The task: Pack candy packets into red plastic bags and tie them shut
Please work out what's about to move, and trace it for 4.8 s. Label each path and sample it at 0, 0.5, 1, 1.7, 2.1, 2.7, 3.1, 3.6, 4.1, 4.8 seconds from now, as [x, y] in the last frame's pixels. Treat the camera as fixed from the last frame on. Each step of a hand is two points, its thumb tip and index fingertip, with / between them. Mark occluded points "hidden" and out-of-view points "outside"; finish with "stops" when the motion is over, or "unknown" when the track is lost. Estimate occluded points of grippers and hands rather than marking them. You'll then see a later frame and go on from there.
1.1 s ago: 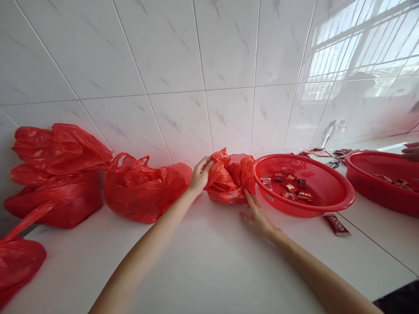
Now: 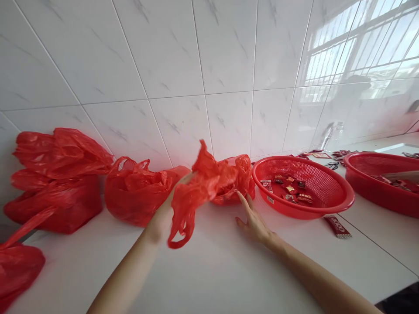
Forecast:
empty red plastic bag: [214, 181] [219, 213] [219, 206] [224, 208] [221, 226] [222, 225] [222, 216] [224, 213] [230, 218] [228, 225]
right hand: [239, 218]/[237, 190] [237, 185]/[228, 189] [250, 203]/[248, 196] [243, 207]/[243, 195] [243, 204]/[241, 200] [243, 204]/[245, 200] [228, 246]/[225, 251] [227, 243]/[225, 234] [232, 220]/[236, 222] [236, 241]/[237, 236]

